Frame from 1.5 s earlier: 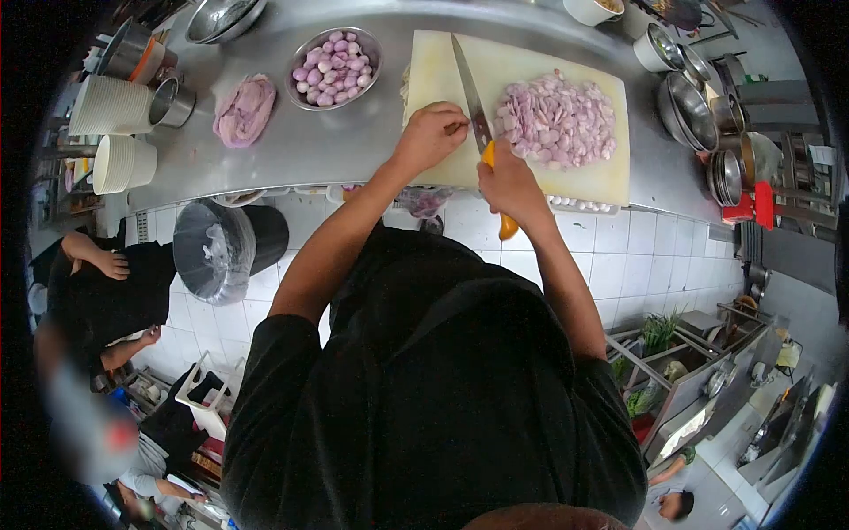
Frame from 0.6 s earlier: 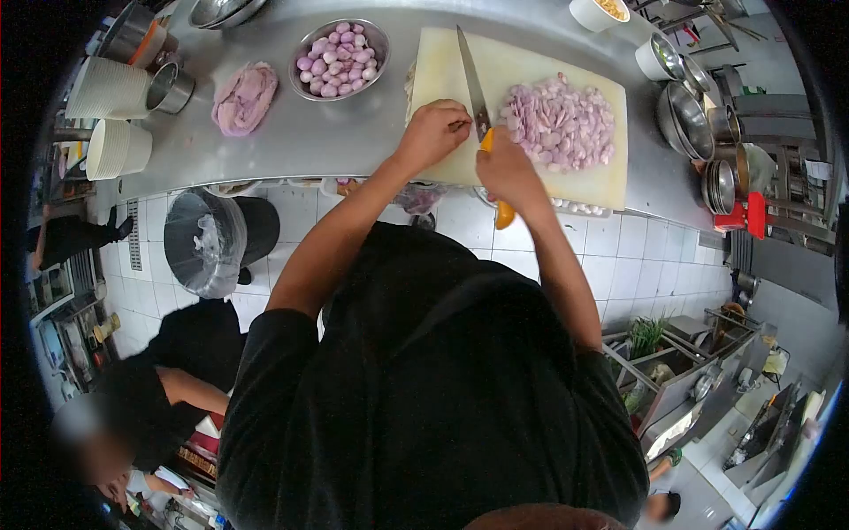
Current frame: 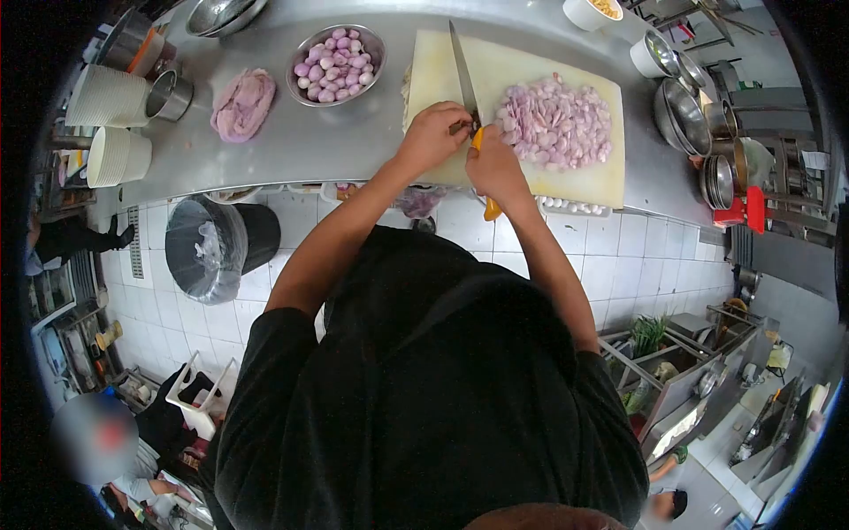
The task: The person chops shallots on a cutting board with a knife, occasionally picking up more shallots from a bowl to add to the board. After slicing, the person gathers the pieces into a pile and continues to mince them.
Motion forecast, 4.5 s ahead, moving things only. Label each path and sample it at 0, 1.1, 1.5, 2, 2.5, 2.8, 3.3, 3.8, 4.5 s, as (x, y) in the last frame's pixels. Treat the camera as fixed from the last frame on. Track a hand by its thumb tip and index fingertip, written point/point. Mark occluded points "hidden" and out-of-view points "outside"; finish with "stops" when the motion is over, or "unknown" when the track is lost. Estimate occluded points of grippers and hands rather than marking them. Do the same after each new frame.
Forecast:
kitchen knife with orange handle: (474, 117) (480, 131) (477, 124) (480, 122) (476, 123) (480, 125) (472, 120) (482, 117) (496, 125)
left hand: (465, 128)/(469, 119) (467, 127)/(464, 130) (466, 128)/(464, 129) (465, 128)/(464, 131) (466, 127)/(464, 130) (466, 127)/(465, 129) (463, 128)/(462, 131) (444, 118)/(442, 111) (336, 75)/(336, 62)
right hand: (473, 151)/(484, 142) (475, 163)/(487, 157) (476, 156)/(486, 152) (477, 151)/(488, 147) (473, 153)/(485, 148) (478, 154)/(489, 150) (470, 150)/(481, 146) (480, 152)/(491, 142) (494, 160)/(506, 148)

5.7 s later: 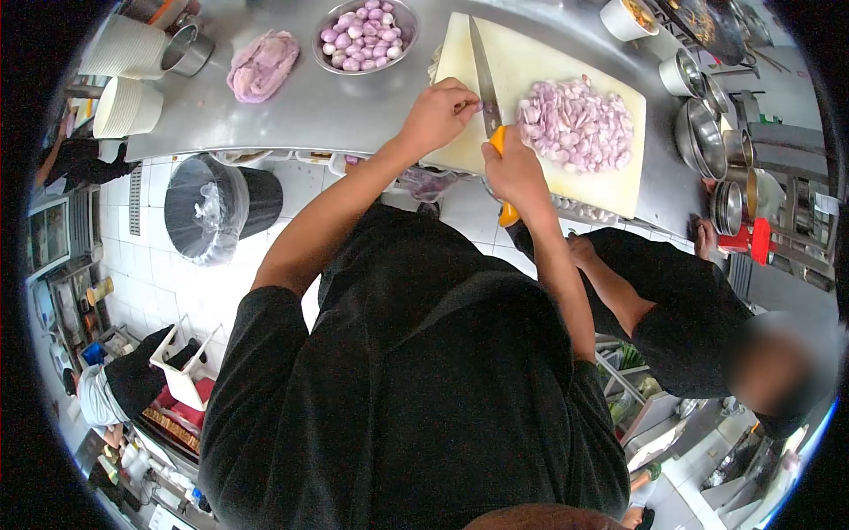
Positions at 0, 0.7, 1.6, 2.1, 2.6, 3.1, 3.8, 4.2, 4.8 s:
kitchen knife with orange handle: (492, 117) (485, 104) (488, 100) (505, 114) (499, 114) (492, 104) (495, 107) (484, 100) (486, 100)
right hand: (488, 148)/(504, 143) (486, 134)/(499, 131) (485, 132)/(495, 127) (502, 143)/(517, 135) (493, 140)/(506, 139) (491, 133)/(503, 127) (491, 136)/(501, 131) (485, 132)/(499, 127) (484, 128)/(496, 124)

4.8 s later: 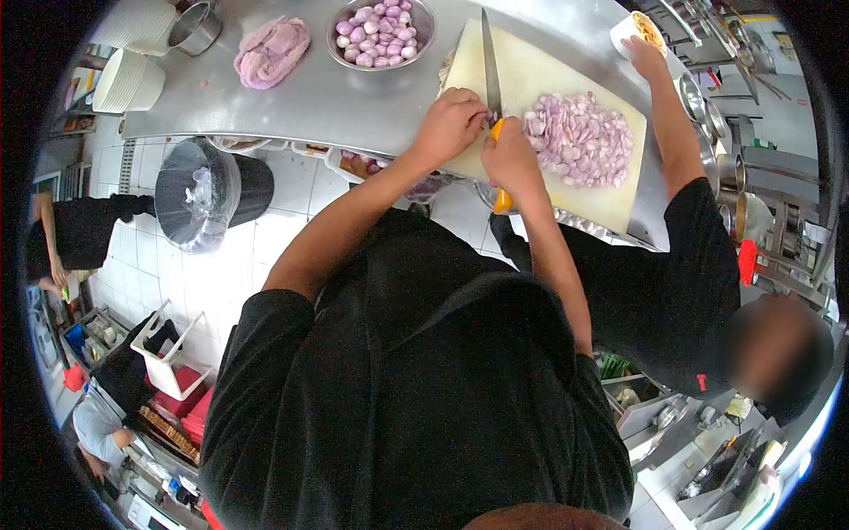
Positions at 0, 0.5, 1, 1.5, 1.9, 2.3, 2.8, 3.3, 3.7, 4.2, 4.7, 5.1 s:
kitchen knife with orange handle: (495, 109) (501, 115) (494, 117) (507, 118) (504, 117) (502, 117) (503, 120) (497, 118) (517, 118) (545, 138) (523, 136) (516, 134)
left hand: (482, 118)/(485, 110) (482, 118)/(485, 114) (482, 118)/(484, 115) (481, 121)/(484, 113) (484, 119)/(486, 112) (485, 118)/(486, 111) (486, 118)/(486, 111) (485, 119)/(485, 113) (482, 122)/(489, 112) (396, 39)/(398, 24) (440, 28)/(441, 17) (495, 129)/(500, 120)
right hand: (491, 137)/(503, 134) (498, 142)/(510, 139) (492, 145)/(503, 140) (508, 146)/(516, 142) (503, 145)/(512, 143) (504, 148)/(513, 144) (501, 148)/(513, 145) (496, 151)/(507, 145) (511, 147)/(520, 146) (532, 161)/(541, 162) (516, 163)/(526, 163) (510, 159)/(523, 158)

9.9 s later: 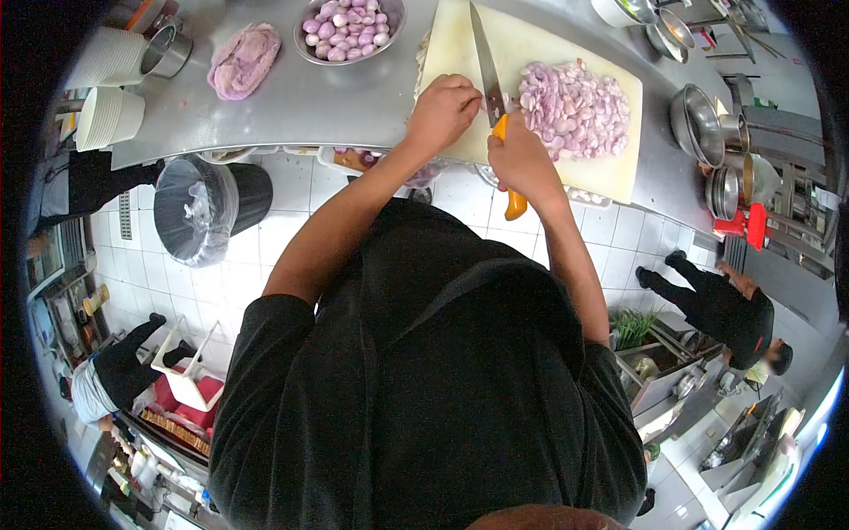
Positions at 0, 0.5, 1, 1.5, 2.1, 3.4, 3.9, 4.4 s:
left hand: (478, 102)/(478, 96) (479, 104)/(479, 98) (477, 106)/(479, 99) (476, 107)/(478, 100) (339, 22)/(340, 7) (482, 98)/(481, 85) (478, 101)/(479, 93) (474, 101)/(477, 93)
right hand: (495, 140)/(508, 122) (487, 129)/(499, 124) (498, 139)/(508, 125) (489, 132)/(501, 126) (484, 133)/(494, 126) (502, 128)/(516, 123) (489, 129)/(502, 127) (490, 123)/(503, 118)

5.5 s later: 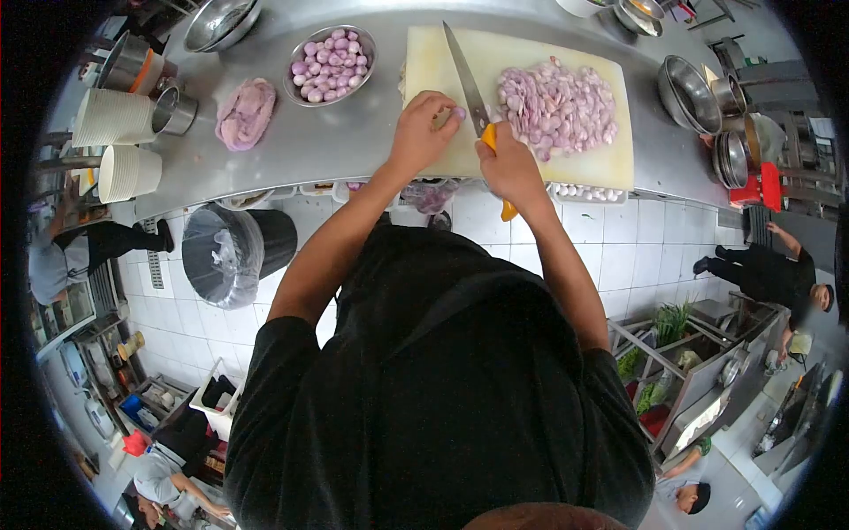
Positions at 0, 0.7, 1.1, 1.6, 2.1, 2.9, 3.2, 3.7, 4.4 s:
kitchen knife with orange handle: (480, 119) (472, 114) (474, 116) (462, 109) (467, 113) (496, 114) (478, 123) (476, 124) (469, 116)
right hand: (482, 145)/(498, 140) (472, 141)/(486, 139) (472, 143)/(485, 140) (464, 141)/(477, 139) (468, 137)/(480, 134) (492, 141)/(502, 135) (478, 152)/(490, 145) (476, 157)/(488, 151) (472, 151)/(483, 146)

